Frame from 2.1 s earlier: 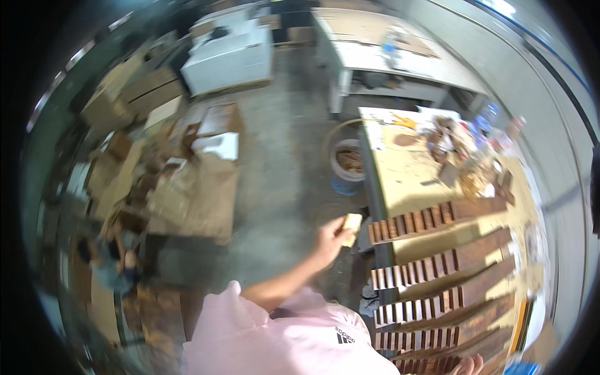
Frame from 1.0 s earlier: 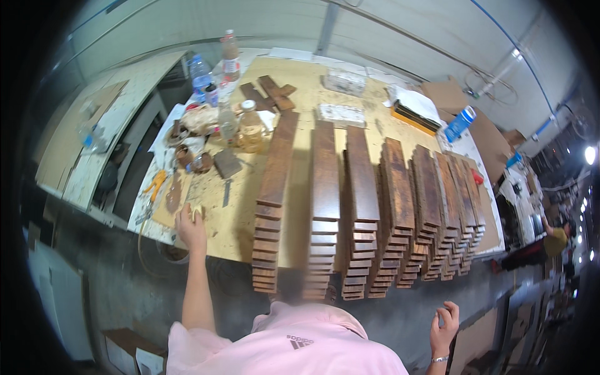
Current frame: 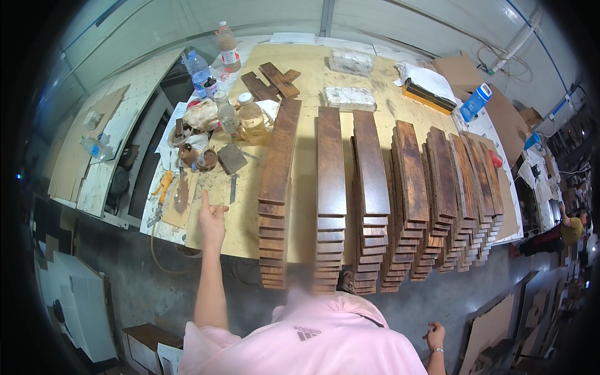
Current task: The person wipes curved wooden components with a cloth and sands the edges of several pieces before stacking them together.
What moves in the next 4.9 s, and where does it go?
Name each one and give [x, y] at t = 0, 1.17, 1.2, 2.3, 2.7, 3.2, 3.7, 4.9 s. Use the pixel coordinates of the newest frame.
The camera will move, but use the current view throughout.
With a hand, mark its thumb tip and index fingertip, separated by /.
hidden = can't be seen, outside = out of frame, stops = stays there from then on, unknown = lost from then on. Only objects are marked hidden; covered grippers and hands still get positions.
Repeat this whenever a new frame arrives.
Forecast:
stained white cloth: [269, 110] hidden hidden [403, 58] [470, 196] [447, 257] [439, 304] [490, 219]
left hand: [222, 209]/[216, 196] [270, 97]/[272, 92] [267, 95]/[268, 90] [393, 42]/[393, 22] [494, 171]/[486, 155] [419, 266]/[427, 253] [436, 298]/[435, 278] [484, 244]/[491, 225]
right hand: [430, 327]/[427, 327] outside outside [416, 345]/[414, 344] [453, 241]/[456, 218] [466, 267]/[462, 268] [487, 272]/[485, 273] [479, 189]/[474, 191]

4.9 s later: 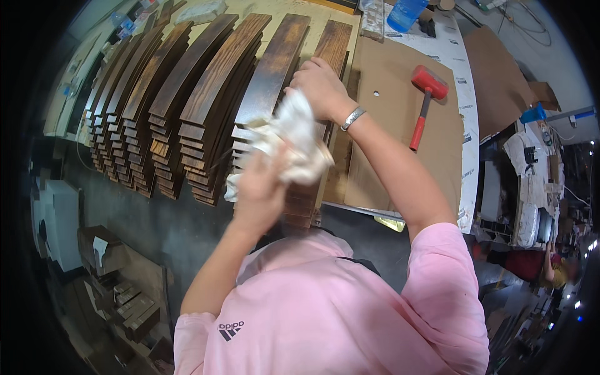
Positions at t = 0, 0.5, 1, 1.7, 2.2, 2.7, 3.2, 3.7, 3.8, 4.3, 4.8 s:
stained white cloth: [286, 142] [297, 224] [258, 239] [248, 232] [219, 168] [178, 211] hidden hidden hidden hidden hidden
left hand: [270, 187]/[282, 155] [278, 240]/[288, 228] [260, 254]/[267, 245] [249, 252]/[244, 240] [214, 215]/[211, 179] [98, 157]/[98, 152] [88, 135]/[89, 133] [100, 98]/[101, 97] [103, 95]/[104, 95] [104, 93]/[105, 92] [97, 97]/[98, 94]
right hand: [289, 89]/[299, 96] [289, 89]/[300, 96] [289, 89]/[300, 95] [294, 88]/[305, 92] [230, 184]/[242, 155] [179, 210]/[179, 210] [223, 230]/[239, 218] [176, 220]/[195, 216] [174, 223]/[192, 219] [171, 230]/[189, 229] [173, 240]/[191, 240]

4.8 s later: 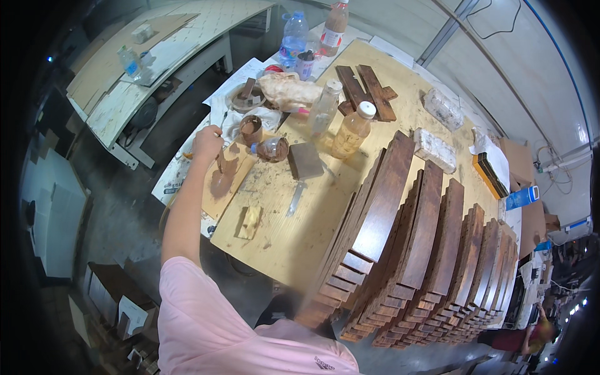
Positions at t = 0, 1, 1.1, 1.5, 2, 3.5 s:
narrow putty scraper blade: [220, 157] [205, 177] [201, 181] [206, 189] [193, 191] [444, 314]
left hand: [218, 139]/[219, 133] [192, 180]/[196, 181] [193, 182]/[197, 182] [198, 193]/[197, 184] [186, 195]/[186, 196] [440, 319]/[441, 317]
right hand: [389, 370]/[395, 365] outside outside [404, 372]/[403, 372] [394, 370]/[393, 371] [417, 364]/[419, 362]

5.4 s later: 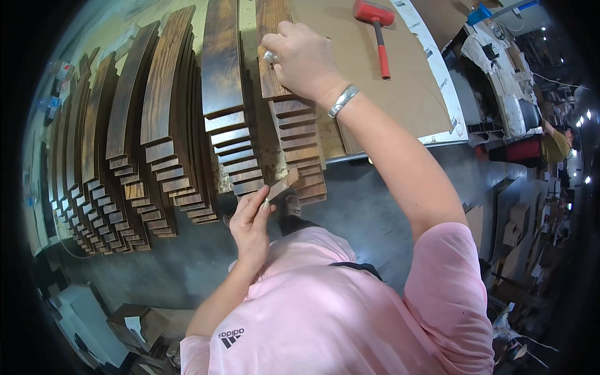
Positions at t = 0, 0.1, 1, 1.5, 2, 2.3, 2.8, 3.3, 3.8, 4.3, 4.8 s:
narrow putty scraper blade: [281, 186] [282, 185] [275, 183] [273, 178] [269, 172] [260, 167] [271, 164] [264, 173] [278, 190] stops
left hand: [267, 204]/[267, 187] [268, 204]/[266, 186] [261, 204]/[260, 187] [260, 199]/[259, 181] [253, 194]/[253, 176] [247, 189]/[246, 170] [256, 186]/[255, 168] [250, 195]/[249, 178] [264, 208]/[265, 192] [264, 207]/[265, 192] [258, 204]/[266, 198]

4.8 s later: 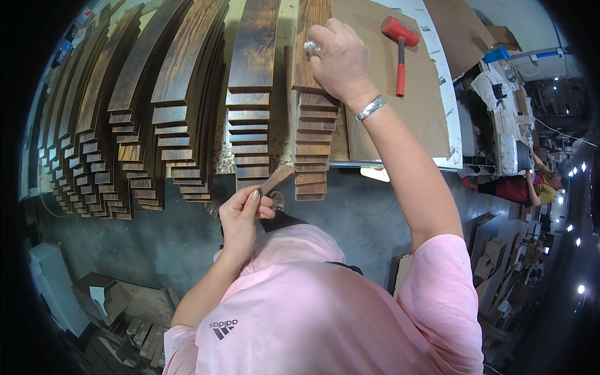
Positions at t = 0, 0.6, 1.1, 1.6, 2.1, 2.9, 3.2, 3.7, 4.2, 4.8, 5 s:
stained white cloth: [311, 47] [311, 47] [311, 48] [311, 47] [311, 47] [313, 46] [365, 117] [376, 185] [330, 187] [110, 228] [94, 232]
narrow putty scraper blade: [277, 179] [278, 179] [279, 181] [278, 180] [280, 180] [271, 184] [239, 187] [208, 212] [107, 218] [45, 184] [48, 172]
left hand: [256, 192]/[264, 187] [257, 191]/[264, 186] [256, 194]/[264, 190] [257, 194]/[264, 189] [258, 193]/[265, 189] [247, 197]/[256, 191] [234, 207]/[239, 200] [209, 223]/[212, 218] [124, 228]/[122, 219] [50, 187]/[51, 184] [51, 180]/[50, 178]
right hand: [317, 50]/[310, 42] [317, 50]/[310, 43] [318, 49]/[310, 43] [318, 49]/[310, 42] [318, 49]/[310, 42] [321, 47]/[316, 42] [365, 108]/[370, 107] [381, 174]/[378, 176] [335, 175]/[336, 181] [106, 216]/[112, 222] [93, 227]/[95, 229]

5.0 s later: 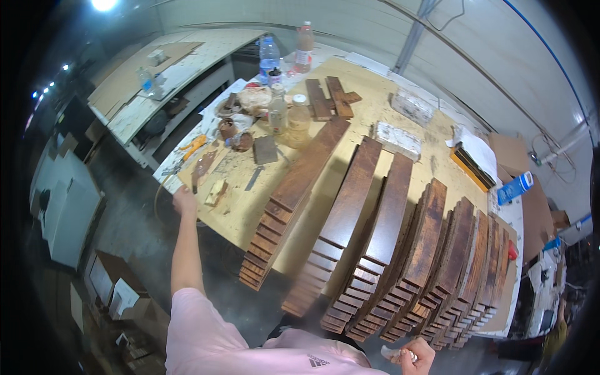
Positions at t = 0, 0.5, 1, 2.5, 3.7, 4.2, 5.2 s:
stained white cloth: [397, 354] [385, 321] [418, 347] [458, 334] [459, 336] [447, 342] [449, 345]
narrow putty scraper blade: [194, 184] [214, 188] hidden hidden hidden hidden hidden
left hand: [187, 191]/[185, 186] [358, 333]/[375, 300] [412, 358]/[424, 334] [456, 341]/[462, 330] [453, 347]/[462, 340] [444, 350]/[451, 345] [441, 355]/[450, 350]
right hand: [404, 352]/[402, 353] [395, 324]/[392, 312] [495, 300]/[499, 292] unknown

